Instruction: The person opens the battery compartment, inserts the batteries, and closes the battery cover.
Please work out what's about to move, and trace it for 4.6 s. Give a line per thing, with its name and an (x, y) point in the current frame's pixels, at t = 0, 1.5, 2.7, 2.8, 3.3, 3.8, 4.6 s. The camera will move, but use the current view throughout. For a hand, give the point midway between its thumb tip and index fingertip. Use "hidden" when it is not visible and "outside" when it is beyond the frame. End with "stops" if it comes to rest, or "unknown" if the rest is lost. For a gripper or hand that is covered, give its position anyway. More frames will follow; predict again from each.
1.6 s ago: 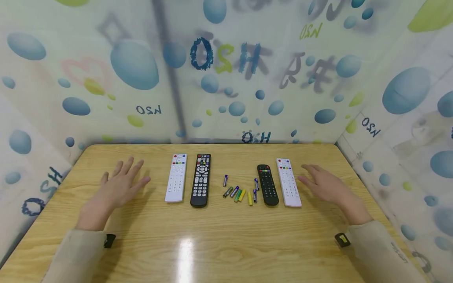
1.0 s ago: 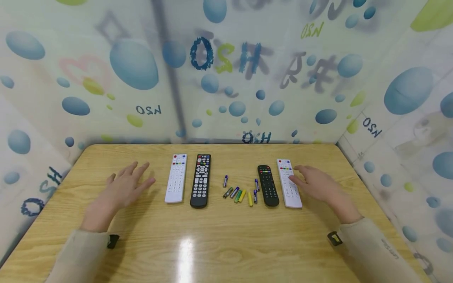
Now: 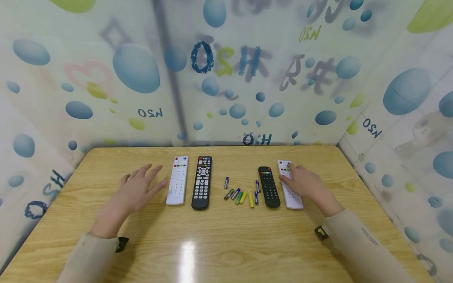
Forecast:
white remote control: (290, 185) (291, 182) (287, 168) (285, 168) (277, 168) (271, 168) (263, 172)
white battery cover: hidden hidden hidden hidden (279, 187) (272, 186) (262, 191)
left hand: (161, 174) (167, 174) (172, 175) (173, 175) (179, 176) (186, 176) (199, 184)
right hand: (281, 171) (282, 167) (277, 151) (276, 150) (271, 149) (267, 149) (260, 151)

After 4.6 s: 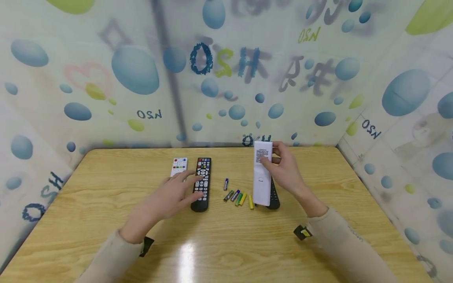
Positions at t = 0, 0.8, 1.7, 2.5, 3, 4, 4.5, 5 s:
white remote control: (263, 173) (254, 176) (247, 178) (245, 179) (241, 179) (241, 178) stops
white battery cover: (262, 193) (251, 197) (244, 200) (241, 200) (239, 201) (235, 195) (234, 193) (234, 191)
left hand: (198, 185) (214, 193) (232, 198) (237, 195) (236, 193) (236, 193) (236, 190) (236, 190)
right hand: (259, 152) (253, 154) (248, 156) (245, 157) (241, 156) stops

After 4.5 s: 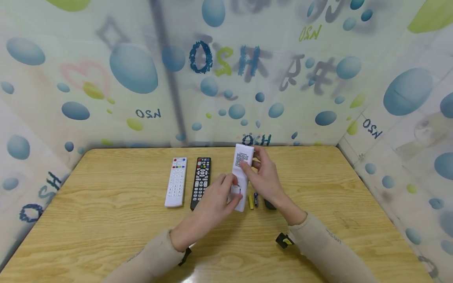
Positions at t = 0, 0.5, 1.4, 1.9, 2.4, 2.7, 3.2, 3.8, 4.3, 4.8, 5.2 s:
white remote control: (241, 178) (242, 176) (247, 172) (250, 170) (250, 171) (249, 173) (250, 174) stops
white battery cover: (234, 193) (234, 192) (228, 192) (224, 197) (223, 209) (222, 216) (221, 219) (218, 220) stops
left hand: (236, 191) (236, 190) (230, 190) (225, 197) (221, 211) (221, 217) (220, 220) (227, 208) (228, 196) stops
right hand: (239, 156) (241, 154) (247, 152) (250, 150) stops

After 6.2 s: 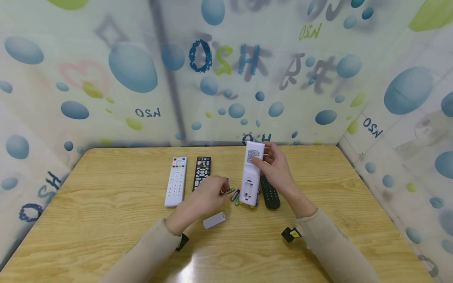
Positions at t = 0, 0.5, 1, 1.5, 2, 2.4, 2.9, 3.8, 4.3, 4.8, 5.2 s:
black battery: (230, 191) (234, 185) (236, 184) (238, 184) (240, 185) (240, 187) (240, 187) (242, 190) (242, 193) stops
left hand: (224, 193) (233, 185) (236, 185) (238, 186) (239, 188) (239, 189) stops

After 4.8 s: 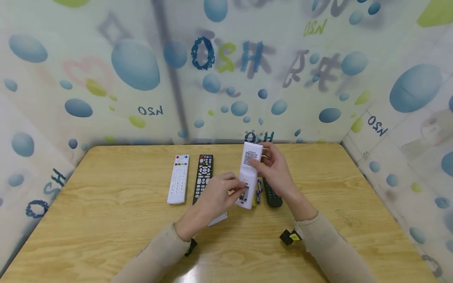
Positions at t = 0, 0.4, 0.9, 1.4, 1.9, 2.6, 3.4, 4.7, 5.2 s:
white remote control: (248, 175) (247, 176) (247, 176) (247, 176) (247, 176) (244, 177) (246, 177) (251, 170) (259, 167)
black battery: (243, 193) (242, 195) (241, 195) (242, 194) (241, 195) (239, 197) (241, 197) (246, 189) (254, 184)
left hand: (242, 190) (241, 191) (240, 190) (240, 190) (237, 181) (236, 182) (238, 182) (241, 179) (238, 191)
right hand: (249, 153) (248, 154) (248, 154) (248, 154) (248, 153) (244, 155) (246, 154) (251, 148) (258, 145)

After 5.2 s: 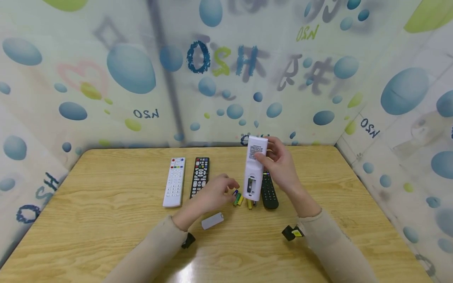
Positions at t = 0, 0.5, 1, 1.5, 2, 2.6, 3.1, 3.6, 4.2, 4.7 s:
white remote control: (255, 168) (257, 168) (257, 168) (257, 168) (257, 168) (254, 169) (252, 171) (249, 172) stops
green battery: (237, 199) (237, 199) (237, 197) (235, 197) (233, 196) (232, 193) (232, 193) (235, 193) (239, 190) (244, 190)
left hand: (234, 193) (236, 197) (237, 200) (235, 203) (234, 200) (231, 195) (233, 194) (235, 193) (236, 191) (237, 198)

